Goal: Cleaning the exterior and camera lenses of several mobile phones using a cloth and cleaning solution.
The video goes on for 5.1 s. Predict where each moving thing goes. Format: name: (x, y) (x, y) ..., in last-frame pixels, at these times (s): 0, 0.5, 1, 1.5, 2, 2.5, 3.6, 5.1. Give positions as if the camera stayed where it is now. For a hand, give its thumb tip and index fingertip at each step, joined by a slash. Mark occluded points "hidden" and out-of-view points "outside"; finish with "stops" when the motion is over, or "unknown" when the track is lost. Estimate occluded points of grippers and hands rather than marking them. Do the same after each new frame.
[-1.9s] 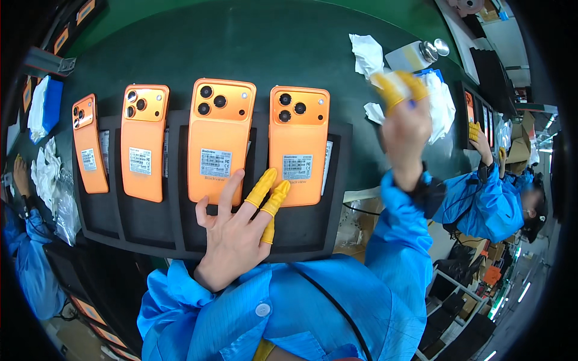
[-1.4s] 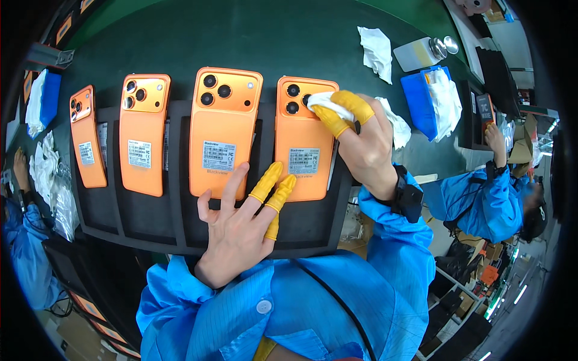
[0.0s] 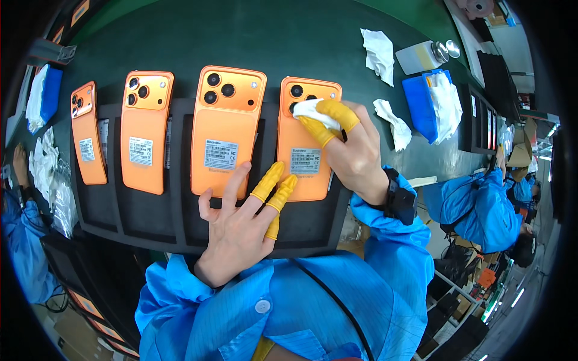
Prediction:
folded white cleaning cloth: (312, 111) (312, 114) (313, 106) (319, 110) (328, 97) (309, 117) (420, 75) (232, 74)
left hand: (264, 217)/(282, 192) (268, 215)/(284, 190) (267, 216)/(284, 190) (268, 215)/(285, 189) (267, 216)/(283, 190) (264, 217)/(281, 192) (255, 202)/(251, 178) (222, 209)/(207, 175)
right hand: (321, 140)/(313, 118) (323, 142)/(312, 120) (322, 133)/(313, 111) (325, 140)/(317, 117) (332, 128)/(323, 104) (320, 146)/(311, 126) (415, 99)/(413, 84) (240, 103)/(229, 82)

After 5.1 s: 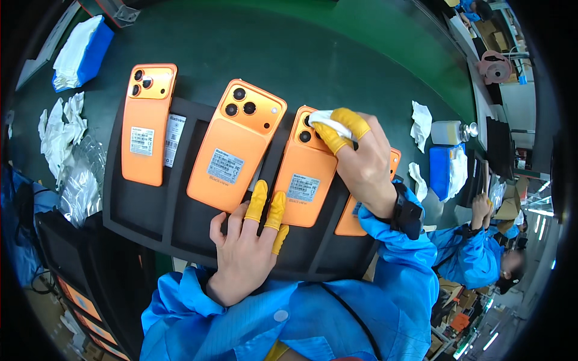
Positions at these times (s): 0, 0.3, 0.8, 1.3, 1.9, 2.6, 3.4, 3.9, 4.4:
folded white cleaning cloth: (326, 120) (325, 127) (315, 126) (325, 125) (313, 126) (316, 135) (315, 132) (323, 131) (328, 136)
right hand: (325, 147)/(324, 127) (326, 154)/(323, 133) (321, 153)/(318, 130) (324, 152)/(321, 128) (318, 155)/(315, 133) (321, 164)/(320, 147) (320, 160)/(318, 143) (327, 154)/(321, 134) (332, 155)/(326, 137)

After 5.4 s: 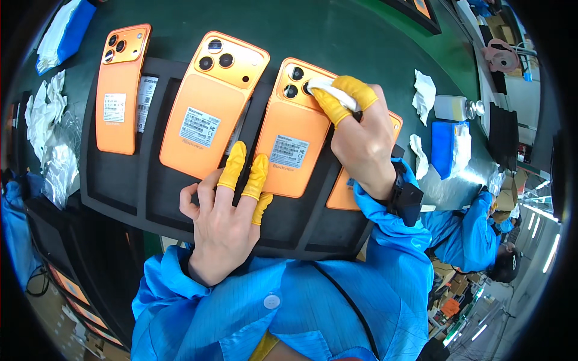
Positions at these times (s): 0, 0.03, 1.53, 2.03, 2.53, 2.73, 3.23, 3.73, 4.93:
folded white cleaning cloth: (327, 88) (324, 87) (333, 112) (332, 105) (466, 105) (457, 103) (478, 126) (479, 121) (264, 94)
left hand: (258, 201)/(254, 168) (257, 200)/(254, 167) (255, 199)/(254, 167) (246, 197)/(249, 161) (249, 199)/(243, 170) (246, 197)/(251, 175) (248, 204)/(252, 174) (239, 204)/(231, 168) (245, 209)/(234, 184)
right hand: (326, 115)/(320, 90) (325, 116)/(319, 91) (339, 133)/(337, 121) (334, 132)/(327, 110) (454, 113)/(456, 109) (450, 110)/(450, 107) (468, 136)/(472, 127) (467, 133)/(473, 115) (279, 125)/(264, 101)

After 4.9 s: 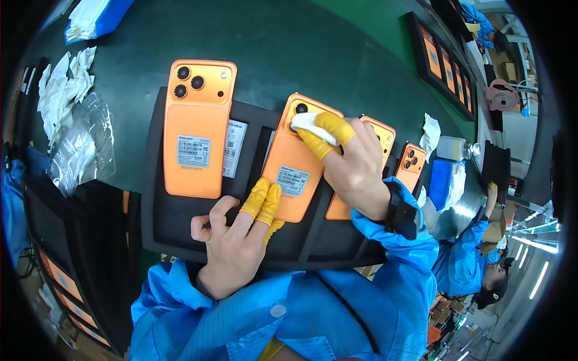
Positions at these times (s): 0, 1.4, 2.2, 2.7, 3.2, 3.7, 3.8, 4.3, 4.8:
folded white cleaning cloth: (309, 124) (319, 126) (336, 145) (345, 113) (335, 146) (449, 141) (473, 151) (473, 157) (238, 88)
left hand: (270, 224)/(265, 200) (269, 223)/(263, 200) (271, 222)/(264, 205) (269, 222)/(263, 196) (270, 223)/(263, 198) (254, 220)/(256, 190) (252, 219)/(253, 191) (197, 191)/(160, 154) (214, 213)/(178, 173)
right hand: (317, 153)/(310, 130) (328, 155)/(320, 134) (339, 175)/(335, 153) (345, 141)/(348, 132) (337, 180)/(335, 165) (437, 162)/(438, 156) (463, 165)/(464, 157) (466, 168)/(471, 151) (265, 116)/(243, 95)

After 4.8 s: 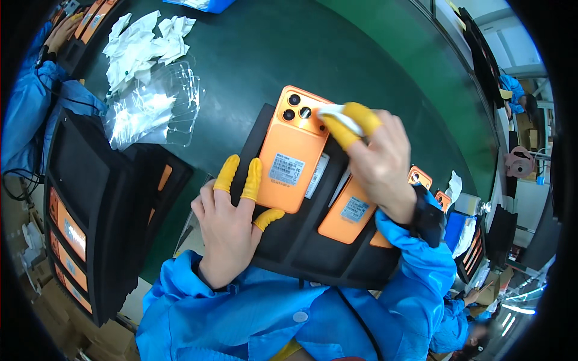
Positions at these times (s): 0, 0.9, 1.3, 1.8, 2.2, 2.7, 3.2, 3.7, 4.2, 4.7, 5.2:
folded white cleaning cloth: (334, 114) (305, 111) (306, 122) (308, 122) (319, 117) (318, 106) (306, 99) (298, 122) (318, 116) (319, 121) (320, 105)
right hand: (347, 142)/(339, 121) (316, 135)/(308, 115) (318, 148)/(309, 129) (318, 151)/(309, 129) (327, 144)/(316, 124) (326, 132)/(317, 111) (316, 128)/(309, 109) (313, 154)/(305, 135) (328, 144)/(317, 121) (328, 147)/(319, 126) (329, 135)/(324, 118)

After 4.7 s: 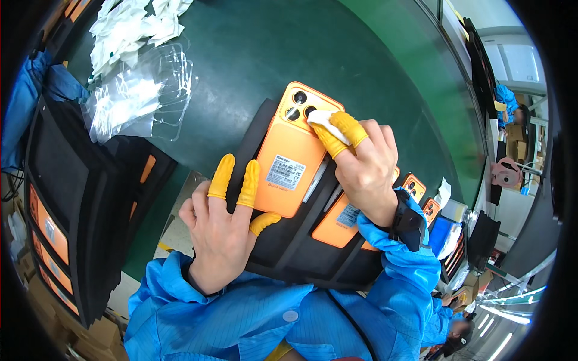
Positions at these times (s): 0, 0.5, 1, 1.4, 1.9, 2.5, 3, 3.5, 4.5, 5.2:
folded white cleaning cloth: (323, 121) (326, 103) (324, 131) (342, 110) (329, 144) (444, 235) (388, 266) (370, 268) (402, 197) (394, 201)
black tray with four orange phones: (354, 233) (354, 233) (354, 233) (354, 233) (354, 233) (357, 236) (362, 230) (349, 217) (399, 138) (391, 15)
left hand: (263, 217)/(249, 171) (263, 216)/(248, 170) (265, 214)/(248, 173) (267, 213)/(248, 171) (261, 210)/(246, 168) (205, 201)/(203, 189) (207, 197)/(197, 184) (170, 172)/(173, 155) (292, 179)/(306, 174) (327, 13)/outside
right hand: (331, 150)/(324, 126) (332, 136)/(330, 118) (331, 170)/(330, 155) (349, 142)/(347, 128) (337, 177)/(335, 161) (434, 245)/(442, 232) (381, 274)/(387, 265) (361, 272)/(369, 269) (392, 212)/(401, 202) (386, 218)/(394, 209)

